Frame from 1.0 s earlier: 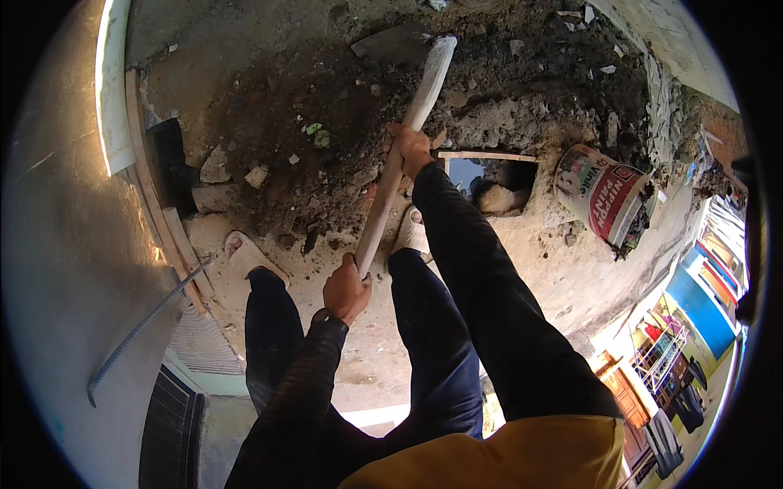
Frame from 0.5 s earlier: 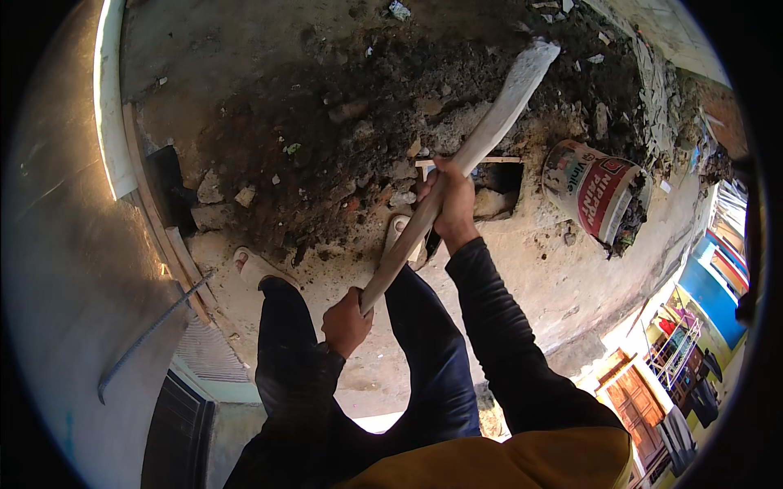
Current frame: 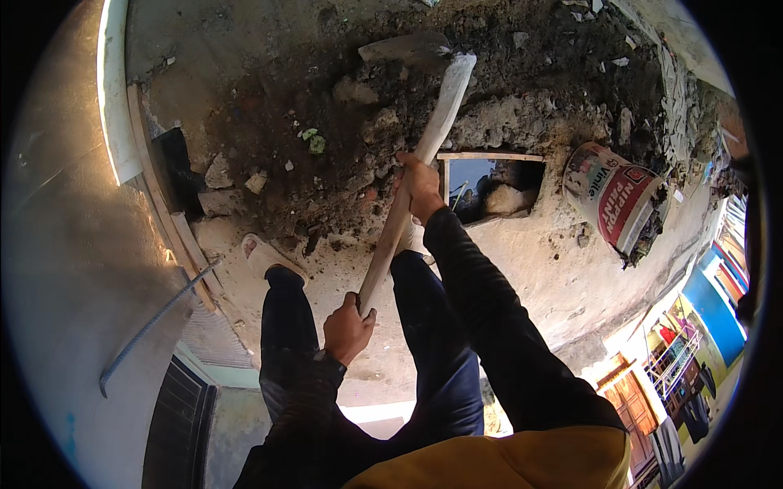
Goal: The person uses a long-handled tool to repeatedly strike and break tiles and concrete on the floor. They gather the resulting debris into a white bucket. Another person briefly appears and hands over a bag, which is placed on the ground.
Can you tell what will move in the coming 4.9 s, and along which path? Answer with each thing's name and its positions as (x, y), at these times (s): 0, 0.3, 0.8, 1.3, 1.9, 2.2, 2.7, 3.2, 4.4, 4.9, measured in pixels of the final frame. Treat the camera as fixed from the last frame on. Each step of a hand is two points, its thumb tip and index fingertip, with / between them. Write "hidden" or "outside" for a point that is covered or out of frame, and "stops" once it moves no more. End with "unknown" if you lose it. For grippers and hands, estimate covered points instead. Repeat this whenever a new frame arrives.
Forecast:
long wooden-handled hoe: (425, 153) (446, 182) (387, 188) (376, 128) (389, 228) (320, 152) (318, 166) (377, 248) (367, 276) (453, 291)
left hand: (371, 316)/(355, 306) (366, 343)/(355, 335) (353, 356)/(340, 346) (341, 286)/(326, 275) (354, 390)/(343, 378) (318, 313)/(310, 304) (301, 318)/(286, 305) (368, 411)/(357, 401) (353, 428)/(349, 409) (275, 400)/(271, 379)
right hand: (399, 161)/(400, 171) (405, 199)/(406, 208) (355, 209)/(358, 221) (356, 130)/(358, 140) (346, 267)/(350, 282) (298, 171)/(313, 175) (293, 195)/(304, 188) (334, 311)/(344, 313) (346, 279)/(354, 282) (432, 302)/(431, 302)

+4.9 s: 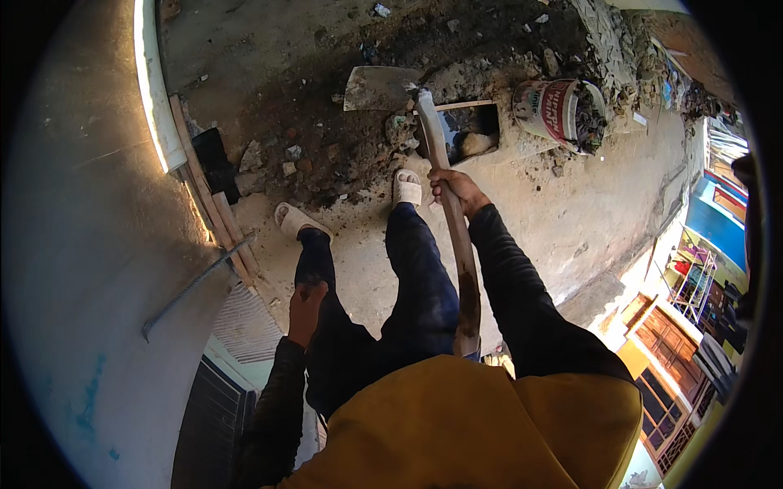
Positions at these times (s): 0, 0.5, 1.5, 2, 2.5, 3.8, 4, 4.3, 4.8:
long wooden-handled hoe: (445, 181) (488, 213) (508, 226) stops
left hand: (325, 290)/(319, 282) (316, 355)/(306, 349) (364, 327)/(350, 298) (554, 343)/(563, 323) (628, 288)/(609, 261) (603, 193)/(593, 192) (623, 171)/(608, 162) (667, 101)/(657, 100) (662, 159)/(654, 163)
right hand: (430, 176)/(430, 179) (504, 195)/(502, 199) (562, 266)/(585, 256) (538, 375)/(557, 344) (631, 295)/(627, 285) (671, 173)/(667, 172) (672, 141)/(668, 141) (673, 124)/(670, 125) (646, 41)/(642, 34)

